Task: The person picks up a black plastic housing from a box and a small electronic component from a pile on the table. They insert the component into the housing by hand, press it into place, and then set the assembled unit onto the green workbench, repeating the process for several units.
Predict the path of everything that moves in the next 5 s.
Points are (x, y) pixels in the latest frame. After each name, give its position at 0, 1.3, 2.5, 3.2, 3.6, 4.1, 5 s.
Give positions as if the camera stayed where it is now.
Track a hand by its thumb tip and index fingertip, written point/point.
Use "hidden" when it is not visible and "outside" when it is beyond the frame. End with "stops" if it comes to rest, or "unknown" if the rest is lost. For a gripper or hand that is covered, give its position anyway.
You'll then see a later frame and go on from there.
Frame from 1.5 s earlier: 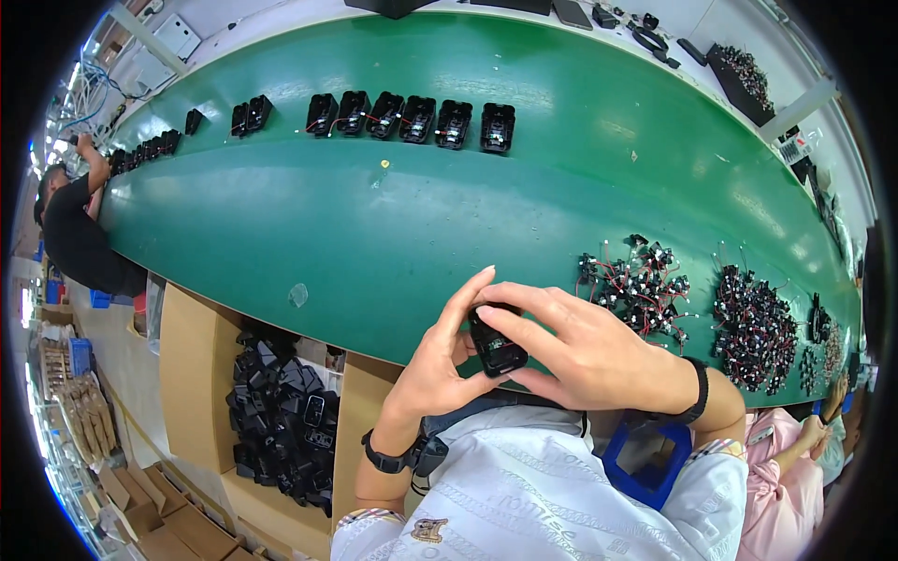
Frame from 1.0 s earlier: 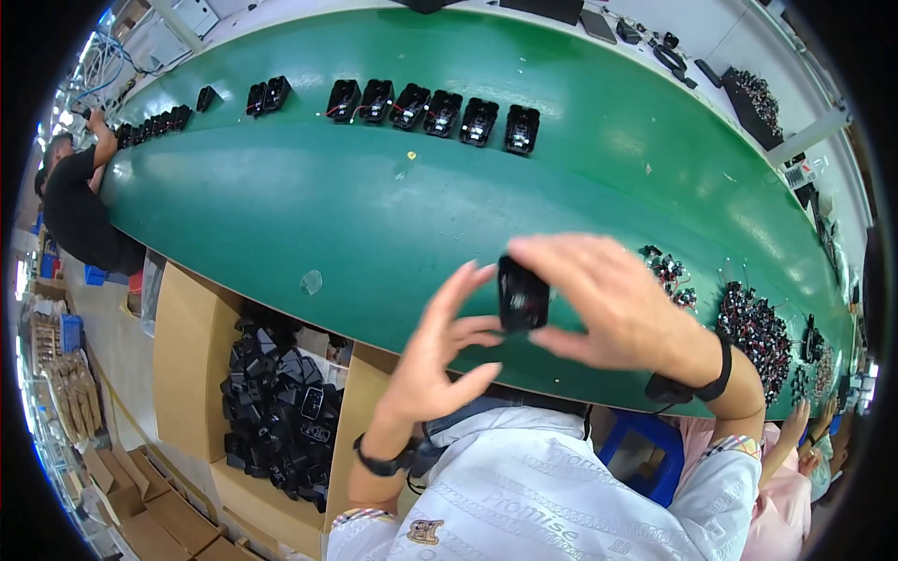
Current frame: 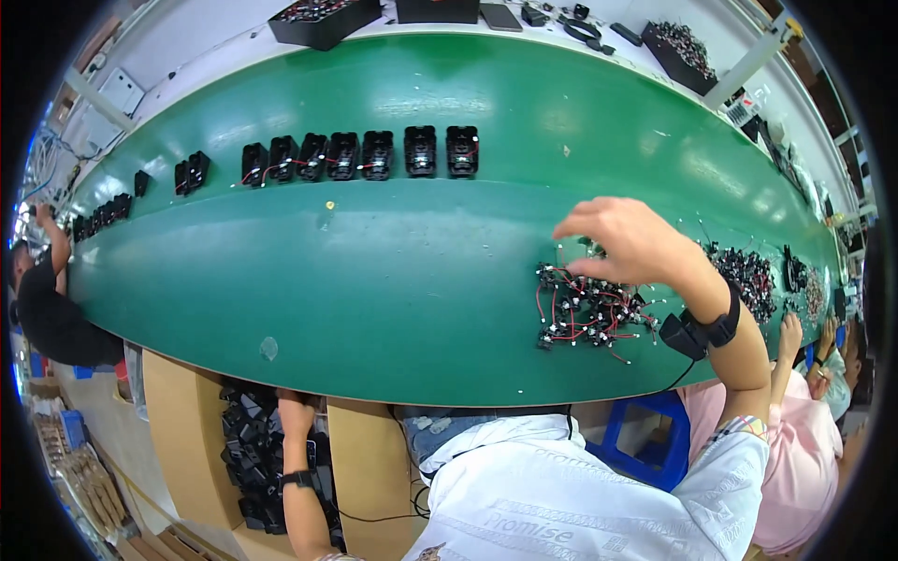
black plastic housing: hidden (478, 326) (492, 373) (497, 366) (496, 364) (499, 357) (495, 339)
small wired electronic component: hidden (506, 346) (527, 380) (531, 370) (523, 364) (521, 351) (516, 345)
left hand: (311, 393)/(301, 379) (497, 357)/(485, 322) (505, 412)/(490, 333) (499, 400)/(493, 324) (512, 402)/(486, 321) (534, 383)/(491, 319) (502, 360)/(489, 301)
right hand: (574, 264)/(560, 232) (523, 335)/(515, 325) (526, 384)/(523, 373) (529, 367)/(550, 365) (528, 369)/(545, 368) (526, 353)/(542, 356) (522, 341)/(540, 345)

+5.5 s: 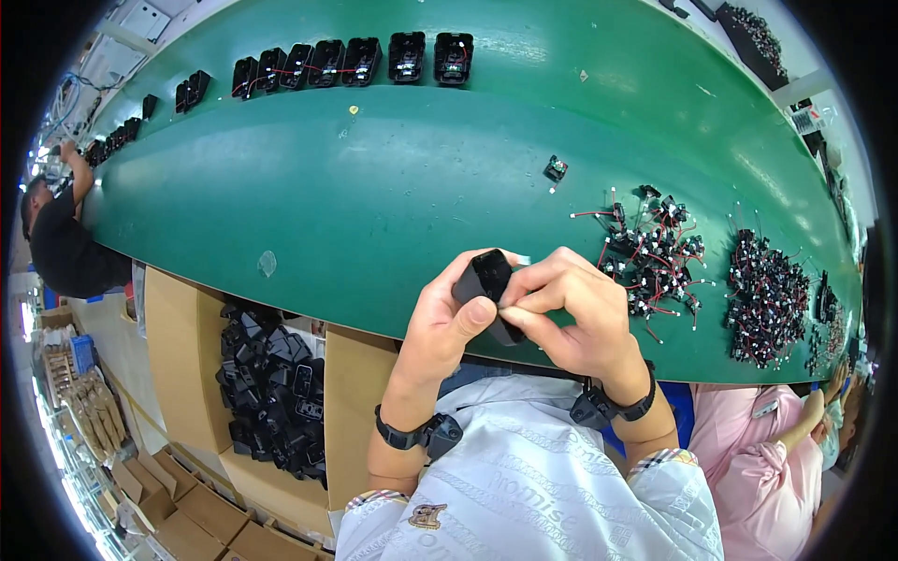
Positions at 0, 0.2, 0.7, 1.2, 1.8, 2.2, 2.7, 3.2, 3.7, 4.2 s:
black plastic housing: (490, 292) (482, 291) (475, 317) (478, 308) (498, 301) (475, 286) (492, 291) (483, 294) (483, 55) (483, 64)
small wired electronic component: (490, 307) (481, 308) (485, 336) (493, 336) (506, 327) (499, 309) (498, 317) (485, 308) hidden hidden
left hand: (486, 305)/(507, 254) (447, 304)/(487, 246) (465, 331)/(489, 241) (461, 319)/(495, 245) (468, 328)/(501, 243) (453, 327)/(453, 232) (476, 303)/(497, 240) (444, 272)/(492, 225) (274, 317)/(273, 308) (351, 318)/(337, 294)
right hand: (510, 310)/(525, 308) (542, 332)/(539, 300) (501, 351)/(498, 312) (517, 343)/(509, 331) (504, 332)/(516, 321) (504, 314)/(511, 309) (517, 320)/(521, 311) (514, 350)/(508, 306) (491, 92)/(504, 64) (572, 157)/(570, 122)

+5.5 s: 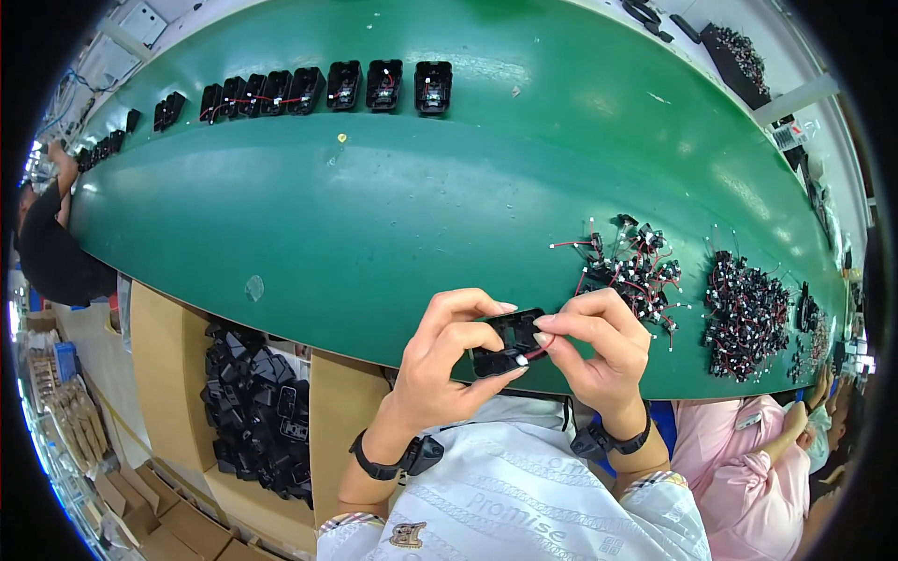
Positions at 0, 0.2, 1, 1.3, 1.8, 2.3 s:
black plastic housing: (508, 342) (504, 344) (506, 340) (491, 331) (494, 342) (495, 351)
small wired electronic component: (537, 337) (537, 339) (526, 339) (513, 344) (508, 360) (503, 363)
left hand: (519, 367)/(499, 342) (521, 367)/(500, 339) (525, 365)/(507, 300) (500, 377)/(483, 268) (487, 383)/(506, 286) (483, 385)/(510, 295)
right hand: (545, 335)/(548, 322) (545, 345)/(544, 329) (531, 344)/(538, 334) (536, 359)/(520, 338) (521, 366)/(520, 353) (512, 370)/(522, 361)

